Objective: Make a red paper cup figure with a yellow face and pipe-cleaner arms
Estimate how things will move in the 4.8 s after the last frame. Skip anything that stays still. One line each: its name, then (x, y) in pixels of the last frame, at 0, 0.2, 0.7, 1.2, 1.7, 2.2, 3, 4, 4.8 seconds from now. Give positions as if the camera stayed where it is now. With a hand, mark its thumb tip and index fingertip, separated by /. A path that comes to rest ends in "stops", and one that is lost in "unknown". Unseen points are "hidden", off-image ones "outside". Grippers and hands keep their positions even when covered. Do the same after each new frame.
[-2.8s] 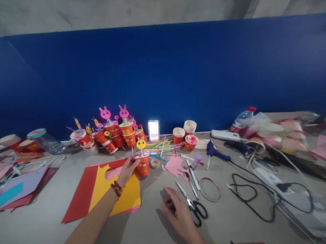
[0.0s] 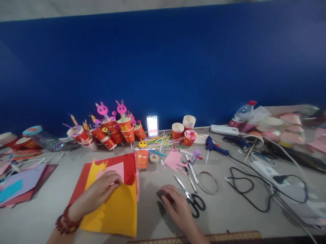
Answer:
large yellow paper sheet: (112, 205) (135, 205) (153, 218) (149, 219) (147, 220) (146, 222) (143, 223) (138, 221) (116, 200)
small yellow paper piece: hidden hidden hidden hidden hidden hidden hidden (174, 174) (159, 175)
left hand: (118, 184)/(121, 188) (154, 204)/(156, 209) (173, 218)/(171, 220) (157, 197)/(157, 180) (158, 192)/(157, 177) (158, 178)/(158, 184) (158, 180)/(157, 188) (139, 176)/(139, 183) (160, 172)/(158, 174)
right hand: (165, 197)/(160, 191) (176, 202)/(169, 191) (178, 223)/(179, 227) (174, 193)/(172, 190) (164, 181)/(163, 178) (162, 183)/(162, 183) (160, 185)/(162, 188) (167, 171)/(170, 174) (162, 172)/(161, 173)

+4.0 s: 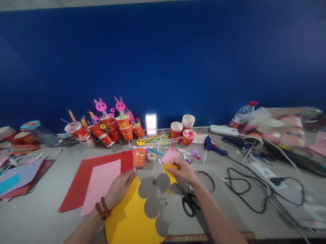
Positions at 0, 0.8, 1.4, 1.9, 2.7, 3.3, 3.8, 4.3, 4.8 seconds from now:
large yellow paper sheet: (132, 217) (110, 199) stops
small yellow paper piece: (171, 172) (155, 172) (153, 177) (153, 177) (154, 177) (154, 178) (154, 182) (157, 181) (156, 179)
left hand: (136, 173)/(136, 180) (156, 170)/(156, 171) (150, 172)/(150, 171) (152, 174)/(151, 171) (154, 172)/(152, 171) (156, 173)/(153, 176) (155, 174)/(151, 180) (157, 177)/(153, 180) (158, 178)/(157, 177)
right hand: (164, 169)/(167, 172) (159, 170)/(158, 171) (159, 170)/(154, 170) (160, 173)/(156, 174) (156, 171)/(157, 174) (156, 172)/(157, 175) (156, 174)/(158, 178) (156, 173)/(161, 179) (185, 192)/(188, 197)

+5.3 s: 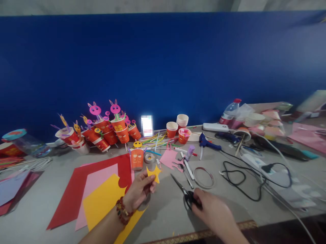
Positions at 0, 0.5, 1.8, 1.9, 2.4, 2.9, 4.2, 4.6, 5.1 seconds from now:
small yellow paper piece: (154, 174) (159, 193) (157, 178) (158, 179) (159, 181) (159, 179) (160, 183) stops
black-handled scissors: (185, 193) (186, 192) (172, 215) (171, 210) (170, 204) (169, 203) (170, 202) (172, 201) (174, 202)
left hand: (156, 175)/(152, 178) (150, 193)/(157, 187) (156, 178)/(155, 177) (157, 179)/(157, 179) (159, 182)/(159, 184) (158, 182)/(158, 185) (158, 181)/(158, 186) (159, 181)/(160, 184) (162, 181)/(162, 183)
right hand: (198, 202)/(196, 202) (183, 204)/(180, 202) (176, 235)/(177, 231) (175, 230)/(175, 228) (171, 217)/(172, 219) (170, 214)/(171, 218) (173, 213)/(177, 217) (174, 212)/(179, 217) (172, 213)/(181, 217)

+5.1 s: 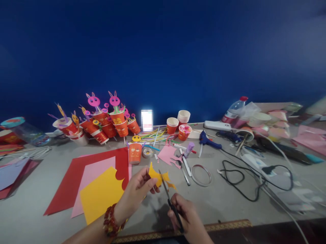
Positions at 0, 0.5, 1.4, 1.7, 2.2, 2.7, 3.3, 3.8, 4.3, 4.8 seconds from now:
small yellow paper piece: (156, 177) (157, 179) (158, 180) (159, 180) (159, 180) (160, 184) (159, 182) stops
black-handled scissors: (169, 198) (168, 198) (167, 198) (167, 197) (169, 197) (169, 198) (171, 197) (169, 197) (171, 196) (176, 193)
left hand: (158, 177)/(158, 179) (158, 180)/(159, 184) (160, 180)/(155, 186) (160, 180)/(154, 186) (160, 180)/(154, 182) (161, 183)/(157, 187) (157, 176)/(154, 180) (163, 183)/(156, 191) (161, 180)/(155, 188) (160, 180)/(155, 185)
right hand: (167, 209)/(175, 212) (170, 210)/(172, 212) (168, 210)/(174, 214) (170, 209)/(173, 213) (169, 209)/(177, 214) (166, 210)/(177, 212) (170, 209)/(179, 212) (169, 209)/(177, 210) (170, 206)/(179, 210) (173, 204)/(181, 206)

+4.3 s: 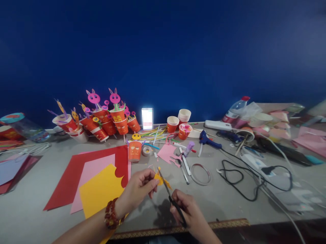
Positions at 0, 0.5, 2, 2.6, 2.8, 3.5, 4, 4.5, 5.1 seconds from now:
black-handled scissors: (170, 195) (175, 191) (167, 193) (169, 194) (169, 195) (177, 182) (177, 176) (164, 194) (163, 191)
left hand: (161, 178)/(154, 185) (160, 178)/(155, 183) (164, 182)/(158, 183) (162, 180)/(155, 183) (162, 180)/(155, 183) (164, 180)/(159, 183) (164, 185)/(158, 188) (157, 175)/(152, 177) (159, 176)/(154, 179)
right hand: (169, 204)/(177, 208) (172, 202)/(180, 204) (169, 209)/(173, 207) (170, 206)/(175, 208) (169, 206)/(177, 208) (162, 193)/(168, 184) (161, 187)/(169, 182) (162, 207)/(167, 207) (161, 204)/(166, 205)

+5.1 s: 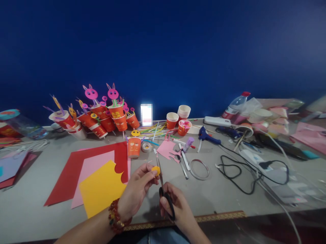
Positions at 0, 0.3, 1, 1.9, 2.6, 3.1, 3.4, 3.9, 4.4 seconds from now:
small yellow paper piece: (156, 171) (156, 171) (155, 173) (155, 176) (158, 176) (160, 177) (160, 180) (156, 175) (157, 179)
black-handled scissors: (162, 186) (163, 186) (165, 188) (166, 190) (175, 181) (177, 179) (179, 179) (167, 188) (166, 192)
left hand: (159, 171)/(153, 175) (158, 170)/(154, 174) (156, 173)/(152, 176) (158, 175)/(154, 179) (160, 176)/(154, 180) (161, 178)/(158, 179) (164, 180)/(159, 181) (157, 174)/(153, 179) (159, 175)/(156, 183)
right hand: (161, 198)/(165, 199) (161, 199)/(166, 199) (162, 198)/(171, 202) (163, 201)/(174, 202) (164, 195)/(172, 189) (160, 182)/(167, 177) (163, 182)/(169, 177) (163, 201)/(168, 199) (165, 207)/(169, 204)

